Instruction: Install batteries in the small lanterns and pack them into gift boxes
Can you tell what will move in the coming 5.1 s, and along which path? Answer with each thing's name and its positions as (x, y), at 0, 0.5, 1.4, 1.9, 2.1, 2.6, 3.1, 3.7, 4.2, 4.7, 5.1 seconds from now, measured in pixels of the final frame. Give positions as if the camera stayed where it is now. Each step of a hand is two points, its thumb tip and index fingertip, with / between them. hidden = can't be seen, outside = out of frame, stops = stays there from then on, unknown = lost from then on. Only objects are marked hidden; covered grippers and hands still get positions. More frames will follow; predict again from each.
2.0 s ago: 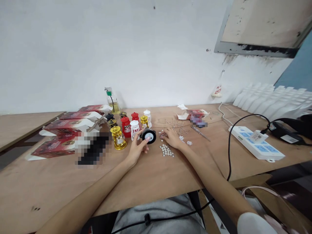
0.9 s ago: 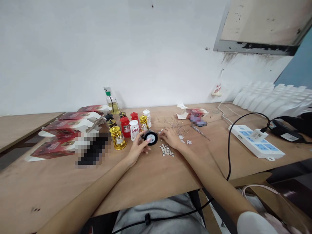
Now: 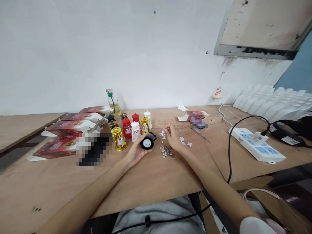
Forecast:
small white battery cover: (165, 130) (161, 131) (151, 143) (149, 144) (149, 144) (150, 144) (150, 145) (151, 145) (151, 145) (152, 147) (154, 148)
left hand: (145, 137)/(149, 134) (144, 138)/(146, 133) (144, 137)/(144, 137) (141, 138)/(142, 137) (141, 139)/(142, 137) (142, 139)/(142, 137) (142, 140)/(142, 139) (143, 141)/(143, 139) (144, 141)/(143, 139) (146, 139)/(147, 139) (149, 139)/(151, 139)
right hand: (165, 129)/(164, 130) (162, 132)/(162, 132) (153, 142)/(153, 144) (151, 144)/(153, 148) (150, 144)/(154, 148) (150, 142)/(155, 149) (152, 144)/(157, 149) (153, 145)/(157, 149) (150, 144)/(154, 144) (163, 130)/(160, 136) (173, 133)/(173, 131)

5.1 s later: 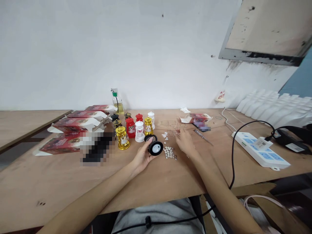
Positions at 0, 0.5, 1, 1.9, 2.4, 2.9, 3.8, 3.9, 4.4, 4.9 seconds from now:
thin wire lantern handle: hidden hidden hidden (179, 120) (179, 120) (181, 119) (174, 129) (174, 128) (174, 128) (170, 132)
left hand: (152, 139)/(154, 139) (158, 143)/(154, 139) (155, 142)/(154, 140) (157, 144)/(154, 139) (158, 144)/(156, 139) stops
right hand: (176, 134)/(175, 132) (174, 136)/(176, 132) (179, 133)/(180, 131) (181, 119)/(182, 119) (181, 121)/(182, 120) (183, 118)/(182, 117) (173, 127)/(173, 128) (173, 127)/(173, 128) (172, 128)/(173, 128) (169, 131)/(169, 133)

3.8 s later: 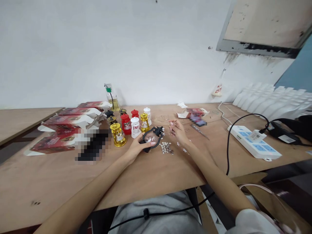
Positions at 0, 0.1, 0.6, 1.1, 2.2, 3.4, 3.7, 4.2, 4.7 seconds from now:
small black lantern: (152, 139) (152, 139) (152, 139) (154, 141) (153, 140) (145, 136) (148, 137) (148, 140) (149, 132)
thin wire lantern handle: (171, 124) (170, 124) (170, 124) (166, 128) (164, 129) hidden hidden hidden hidden
left hand: (156, 143)/(152, 136) (156, 143)/(152, 136) (156, 143)/(153, 136) (155, 141)/(152, 133) (153, 139)/(152, 131) (149, 138)/(139, 132) (155, 143)/(145, 130) (157, 150)/(147, 131) (87, 144)/(87, 130)
right hand: (169, 122)/(170, 123) (169, 123)/(169, 123) (168, 123)/(169, 124) (165, 126)/(165, 128) (162, 131)/(163, 131) unknown

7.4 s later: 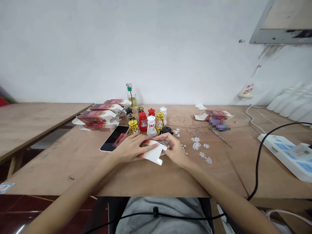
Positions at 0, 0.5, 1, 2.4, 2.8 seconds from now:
left hand: (146, 150)/(157, 144) (146, 144)/(154, 139) (147, 146)/(150, 137) (156, 154)/(152, 139) (157, 155)/(155, 141)
right hand: (158, 147)/(156, 139) (161, 143)/(162, 141) (161, 147)/(156, 134) (156, 150)/(159, 140) (156, 149)/(152, 138)

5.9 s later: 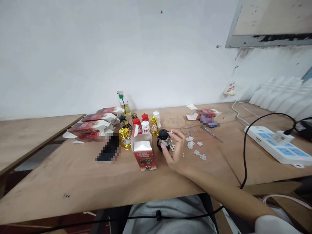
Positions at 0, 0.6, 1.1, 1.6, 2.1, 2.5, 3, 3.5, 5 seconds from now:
small black lantern: (163, 140) (163, 140) (155, 135) (148, 133) (153, 135) (150, 136) (149, 139) (148, 139) hidden
red cardboard gift box: (145, 153) (145, 153) (146, 151) (150, 152) (151, 152) stops
right hand: (164, 146)/(168, 133) (158, 141)/(162, 133) (163, 120)/(157, 123) (157, 119)/(156, 120) (153, 131)/(160, 122) (148, 137)/(152, 126) (151, 143)/(149, 129) (153, 146)/(148, 131) (159, 133)/(160, 121)

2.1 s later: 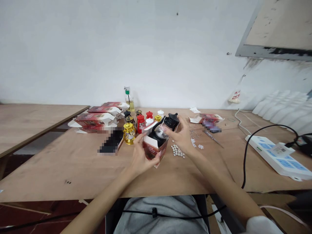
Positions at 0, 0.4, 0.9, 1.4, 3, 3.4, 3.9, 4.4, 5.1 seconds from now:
small black lantern: (163, 130) (160, 131) (159, 134) (158, 134) hidden hidden hidden hidden hidden
red cardboard gift box: (155, 148) (155, 149) (156, 149) (155, 148) (157, 148) (157, 148) (158, 150) (170, 113) (145, 105)
left hand: (158, 153)/(146, 135) (158, 150)/(145, 138) (159, 153)/(148, 135) (158, 153)/(146, 136) (160, 151)/(159, 130) (161, 151)/(159, 130) unknown
right hand: (160, 128)/(167, 120) (154, 133)/(158, 123) (156, 139)/(155, 126) (157, 142)/(154, 128) (165, 131)/(166, 120) (159, 139)/(155, 124) (160, 149)/(154, 143) (169, 121)/(179, 95) (145, 108)/(149, 99)

